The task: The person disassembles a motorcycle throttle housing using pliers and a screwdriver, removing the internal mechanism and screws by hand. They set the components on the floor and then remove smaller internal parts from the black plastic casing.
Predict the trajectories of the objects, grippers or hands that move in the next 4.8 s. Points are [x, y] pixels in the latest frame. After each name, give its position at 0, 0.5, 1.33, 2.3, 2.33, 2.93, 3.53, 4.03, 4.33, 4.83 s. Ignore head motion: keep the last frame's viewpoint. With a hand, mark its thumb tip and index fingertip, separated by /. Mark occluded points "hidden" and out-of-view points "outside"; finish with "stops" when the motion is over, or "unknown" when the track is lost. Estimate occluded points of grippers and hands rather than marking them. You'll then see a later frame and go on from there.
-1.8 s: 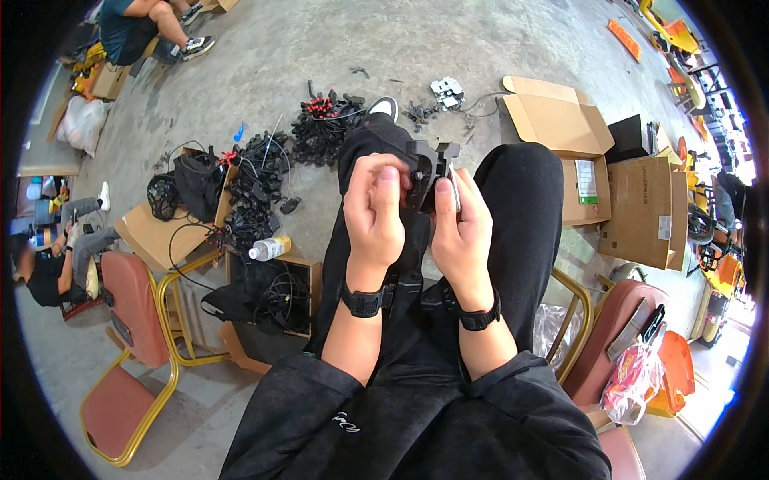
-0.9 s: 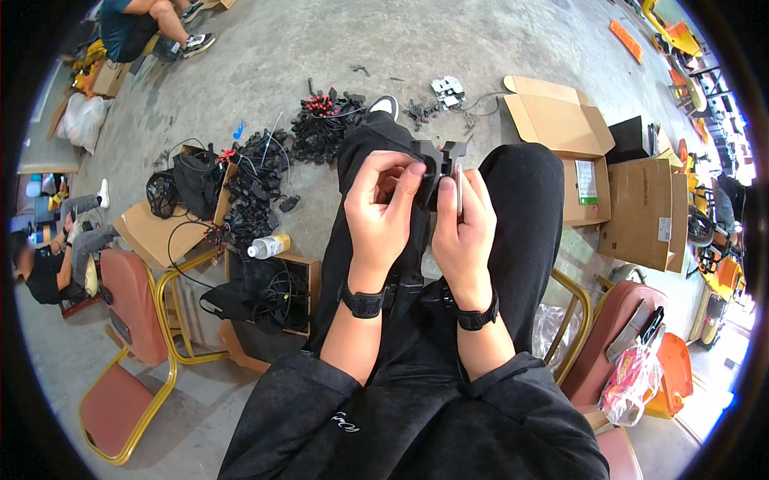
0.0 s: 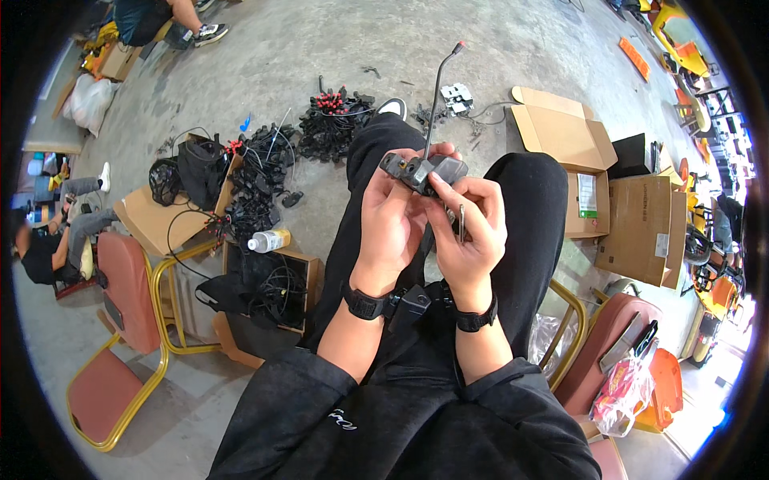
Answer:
black plastic housing with cable: [422, 172] [403, 181] [374, 181] [430, 219] [430, 219] [431, 226] stops
thin silver metal tool: [461, 222] [423, 225] [418, 211] [470, 196] [471, 197] [471, 207] [474, 199] [477, 208] [474, 202] [470, 207]
left hand: [407, 166]/[422, 157] [380, 157]/[398, 165] [347, 155]/[367, 162] [429, 179]/[428, 178] [430, 179]/[427, 178] [437, 187]/[426, 177] [435, 183]/[429, 176] [436, 184]/[431, 174] [438, 186]/[433, 176] [438, 190]/[431, 180]
right hand: [429, 205]/[438, 177] [405, 216]/[414, 199] [400, 213]/[406, 202] [455, 197]/[466, 185] [453, 196]/[463, 184] [444, 199]/[456, 196] [450, 194]/[455, 188] [450, 195]/[451, 188] [451, 197]/[451, 188] [450, 203]/[455, 195]

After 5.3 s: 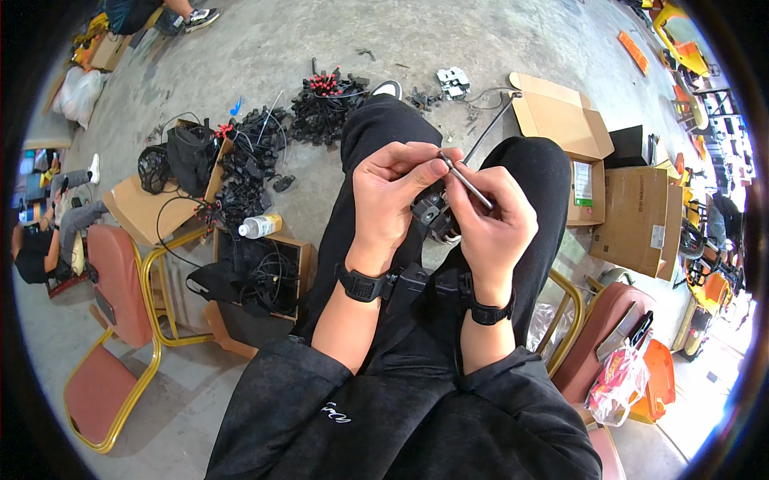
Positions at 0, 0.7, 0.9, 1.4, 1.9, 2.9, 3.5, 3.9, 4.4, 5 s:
black plastic housing with cable: [433, 206] [426, 213] [427, 213] [425, 210] [423, 205] [414, 199] [415, 203] [433, 206] [430, 203] [601, 242]
thin silver metal tool: [470, 186] [461, 196] [462, 195] [463, 187] [466, 192] [483, 175] [465, 192] [478, 190] [524, 209] [564, 227]
left hand: [439, 164]/[432, 154] [437, 170]/[432, 164] [436, 172]/[432, 166] [433, 170]/[426, 166] [428, 160]/[421, 155] [417, 154]/[416, 143] [407, 160]/[409, 146] [424, 157]/[425, 148] [418, 157]/[419, 145] [406, 149]/[418, 143]
right hand: [449, 180]/[459, 175] [439, 187]/[458, 198] [438, 190]/[456, 201] [436, 186]/[453, 199] [439, 185]/[450, 188] [448, 174]/[458, 159] [437, 186]/[443, 188] [449, 178]/[456, 184] [442, 174]/[448, 183] [647, 260]/[634, 255]

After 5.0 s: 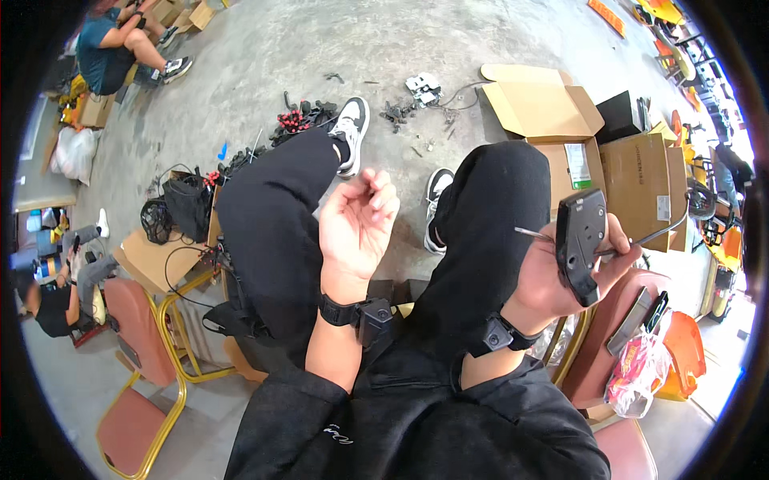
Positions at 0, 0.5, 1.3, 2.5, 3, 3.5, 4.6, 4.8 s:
black plastic housing with cable: [580, 244] [626, 248] [482, 134] [466, 124] [534, 76] [399, 219] [401, 222] [403, 223]
thin silver metal tool: [536, 234] [584, 246] hidden [470, 109] [548, 36] [439, 167] [426, 184] [428, 185]
small coiled metal spring: hidden hidden hidden hidden [508, 50] [358, 180] [381, 185] [383, 184]
small dark metal insert: hidden hidden [411, 124] [416, 113] [454, 45] [339, 180] [365, 180] [365, 180]
left hand: [357, 183]/[365, 175] [371, 128]/[380, 146] [411, 127]/[408, 122] [413, 107]/[419, 117] [454, 41]/[465, 39] [335, 193]/[358, 160] [370, 190]/[368, 178] [373, 192]/[369, 177]
right hand: [640, 256]/[620, 254] [658, 249]/[656, 227] [474, 121]/[477, 127] [458, 107]/[456, 115] [523, 38]/[510, 42] [380, 175]/[381, 160] [386, 197]/[390, 186] [388, 197]/[392, 187]

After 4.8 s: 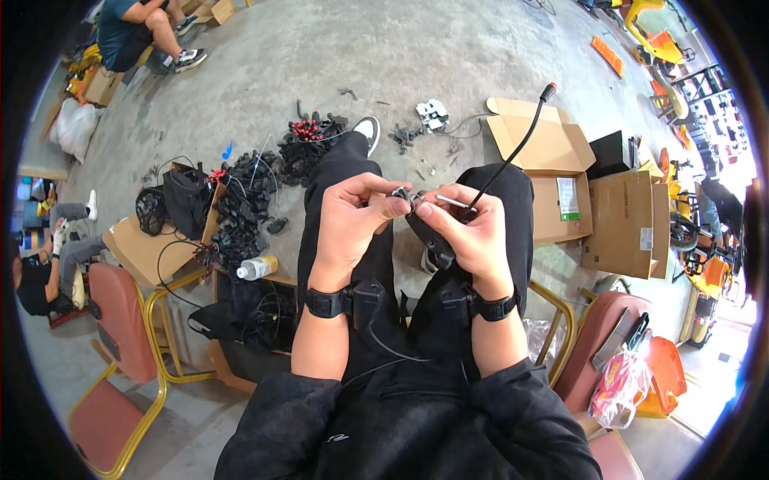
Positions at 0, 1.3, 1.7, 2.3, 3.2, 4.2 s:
black plastic housing with cable: [430, 235] [429, 229] [437, 239] [430, 244] [450, 208] [445, 187]
thin silver metal tool: [455, 203] [457, 195] [455, 195] [448, 205] [454, 170] [471, 163]
small coiled metal spring: [415, 198] [417, 194] [419, 195] [415, 204] [426, 202] [431, 188]
small dark metal insert: [400, 193] [411, 190] [407, 191] [403, 201] [412, 203] [428, 189]
left hand: [407, 204]/[403, 191] [400, 195]/[411, 182] [404, 199]/[416, 183] [409, 207]/[409, 192] [417, 212]/[412, 194] [432, 192]/[418, 192]
right hand: [420, 210]/[421, 201] [425, 193]/[427, 200] [437, 195]/[428, 201] [418, 214]/[418, 208] [470, 162]/[436, 160] [485, 163]/[458, 146]

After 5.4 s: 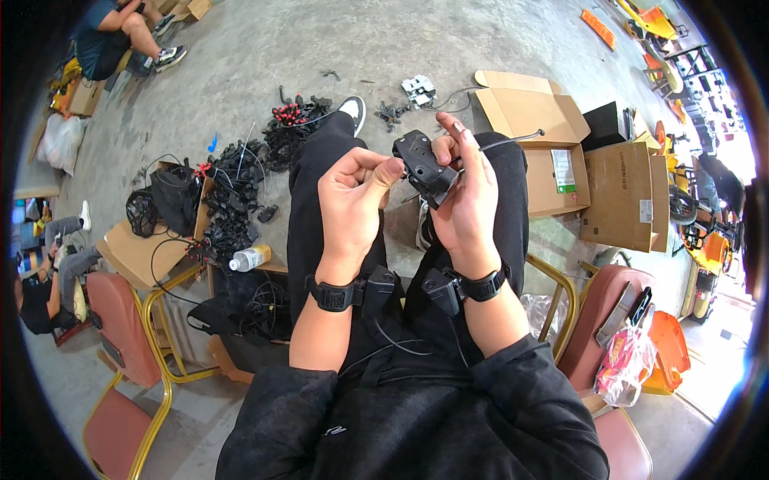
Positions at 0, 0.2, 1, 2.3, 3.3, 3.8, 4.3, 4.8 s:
black plastic housing with cable: [424, 167] [425, 167] [426, 163] [446, 162] [428, 171] [429, 172] [433, 172] [436, 171]
thin silver metal tool: [459, 130] [457, 130] [451, 132] [491, 141] [407, 208] [407, 208] [450, 147] [462, 144]
small coiled metal spring: [402, 172] [403, 171] hidden [431, 180] [423, 174] [423, 176] [428, 178] hidden
small dark metal insert: [400, 172] [401, 172] hidden [429, 181] [421, 175] [421, 177] [426, 178] hidden
left hand: [400, 162]/[393, 170] [391, 157]/[394, 173] [404, 159]/[402, 166] [427, 187]/[421, 171] [415, 172]/[416, 173] [416, 174]/[417, 175] [423, 181]/[422, 180] [422, 185]/[419, 179]
right hand: [468, 133]/[439, 118] [464, 135]/[438, 118] [449, 145]/[439, 120] [475, 149]/[473, 119] [447, 144]/[420, 133] [450, 145]/[426, 134] [459, 145]/[438, 132] [467, 144]/[450, 131]

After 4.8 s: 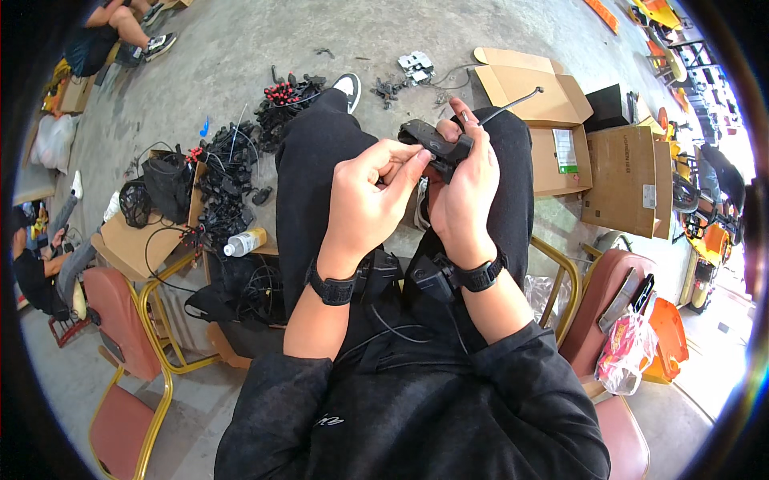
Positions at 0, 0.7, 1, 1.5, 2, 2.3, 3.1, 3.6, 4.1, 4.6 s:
black plastic housing with cable: [436, 146] [428, 142] [424, 143] [435, 140] [435, 174] [428, 172] [384, 152] [372, 153] [355, 153] [364, 154]
thin silver metal tool: [464, 119] [408, 177] [408, 178] [451, 109] [457, 207] [445, 121] [474, 123] [482, 131] [497, 144] [493, 139]
small coiled metal spring: hidden hidden hidden [427, 146] [437, 192] [444, 185] [416, 162] [397, 147] stops
small dark metal insert: hidden hidden hidden [425, 145] [433, 192] hidden hidden [391, 147] stops
left hand: [421, 162]/[419, 155] [415, 157]/[408, 146] [406, 150]/[403, 142] [412, 157]/[411, 143] [400, 151]/[413, 172] [407, 159]/[422, 194] [391, 169]/[391, 155] [390, 159]/[395, 135] [363, 158]/[376, 131] [375, 160]/[388, 135]
right hand: [470, 119]/[451, 104] [466, 109]/[443, 96] [460, 110]/[439, 98] [466, 107]/[441, 95] [431, 119]/[400, 109] [432, 78]/[412, 75] [406, 161]/[404, 135] [410, 153]/[413, 141] [419, 148]/[427, 134] [410, 152]/[417, 137]

